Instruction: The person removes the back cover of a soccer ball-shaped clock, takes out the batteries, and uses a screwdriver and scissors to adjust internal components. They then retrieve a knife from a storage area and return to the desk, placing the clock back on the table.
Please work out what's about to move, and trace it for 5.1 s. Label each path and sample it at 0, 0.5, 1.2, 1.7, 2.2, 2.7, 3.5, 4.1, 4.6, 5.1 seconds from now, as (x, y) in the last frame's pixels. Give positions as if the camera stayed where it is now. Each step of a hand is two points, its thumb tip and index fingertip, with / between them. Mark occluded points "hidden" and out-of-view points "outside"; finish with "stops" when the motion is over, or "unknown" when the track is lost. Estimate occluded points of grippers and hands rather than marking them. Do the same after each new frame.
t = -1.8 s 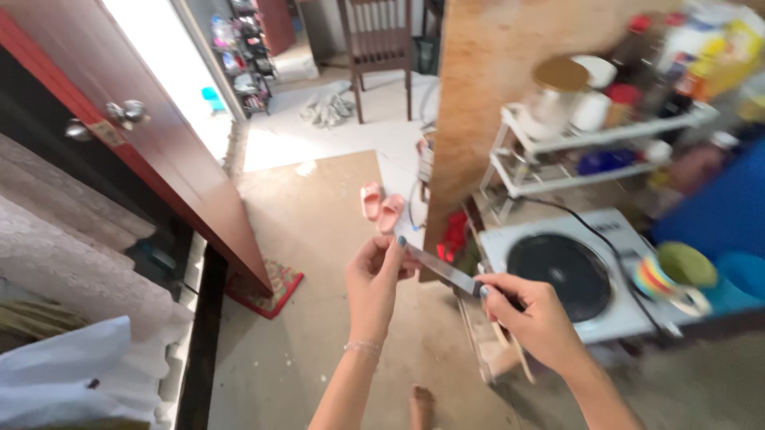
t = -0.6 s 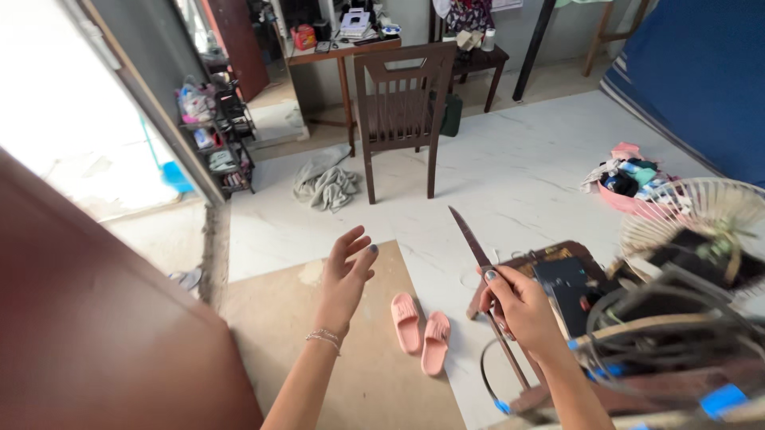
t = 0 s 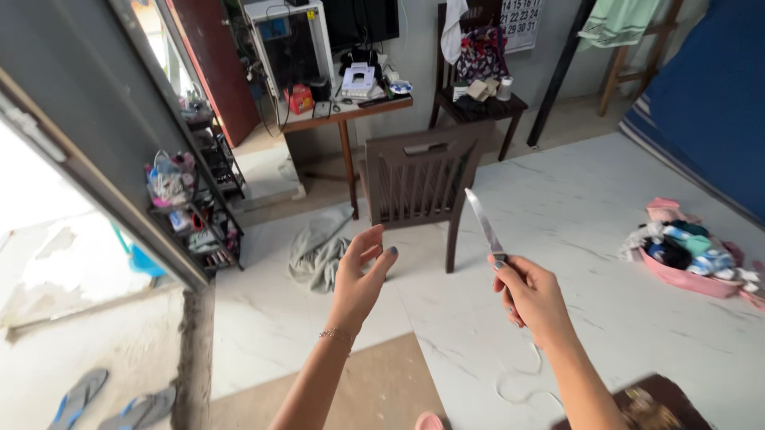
black-handled kitchen knife: (496, 247) (439, 91) (419, 44) (436, 54) (430, 57) (417, 72) (372, 33) (363, 30) (371, 34) (393, 41)
left hand: (392, 252)/(381, 228) (375, 103)/(370, 95) (378, 36)/(373, 32) (400, 41)/(395, 39) (406, 49)/(404, 47) (397, 60)/(395, 60) (356, 30)/(350, 27) (355, 30)/(348, 28) (357, 33)/(351, 29) (373, 36)/(369, 31)
right hand: (494, 262)/(488, 273) (439, 96)/(436, 107) (421, 51)/(418, 56) (440, 59)/(439, 64) (434, 59)/(432, 65) (421, 74)/(420, 79) (378, 38)/(377, 39) (369, 34)/(367, 37) (378, 37)/(377, 36) (395, 47)/(399, 48)

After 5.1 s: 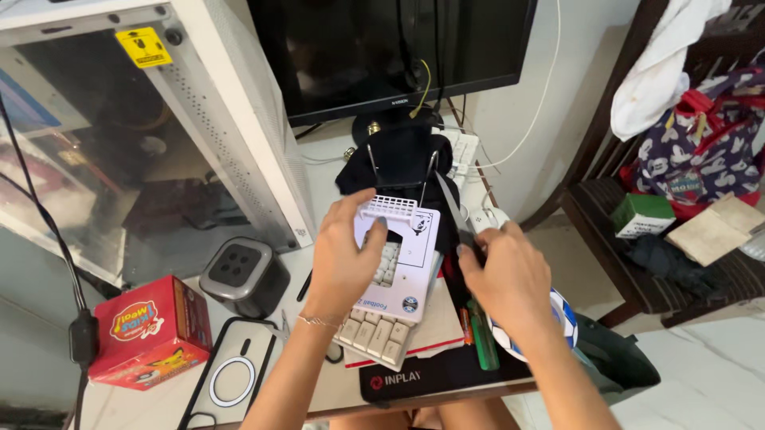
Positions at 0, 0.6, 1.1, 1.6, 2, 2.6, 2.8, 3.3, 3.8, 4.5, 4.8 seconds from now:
pale grey-green towel: outside outside outside outside outside outside outside (229, 411) (228, 409) outside outside
left hand: (378, 221)/(369, 192) (342, 262)/(316, 223) outside outside outside outside outside outside outside outside/(170, 413) outside
right hand: (462, 248)/(479, 244) (420, 255)/(420, 234) outside outside outside (167, 412)/(184, 423) (168, 408)/(185, 419) (186, 406)/(202, 414) (188, 408)/(202, 416) (185, 385)/(212, 356) (159, 426)/outside

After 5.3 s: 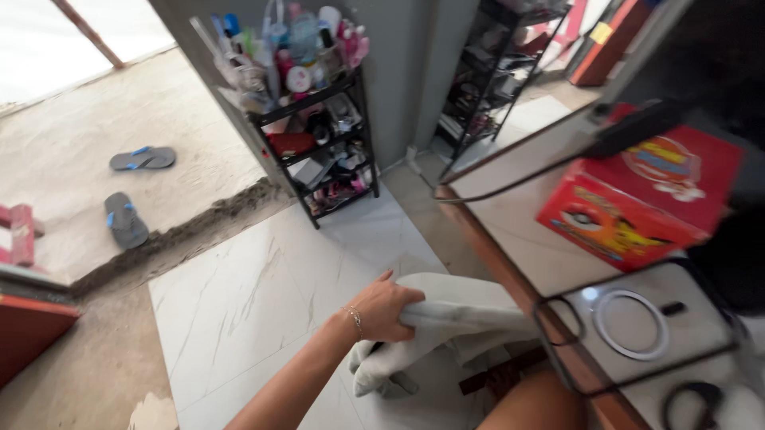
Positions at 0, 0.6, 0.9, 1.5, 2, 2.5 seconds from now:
pale grey-green towel: (440, 325) (527, 392) (678, 413) stops
left hand: (409, 332)/(419, 308) (439, 422)/(467, 381) (672, 369)/(685, 307) outside (713, 169)/(695, 154) (694, 173)/(679, 169)
right hand: (510, 321)/(513, 306) (732, 409)/(724, 382) outside outside outside outside

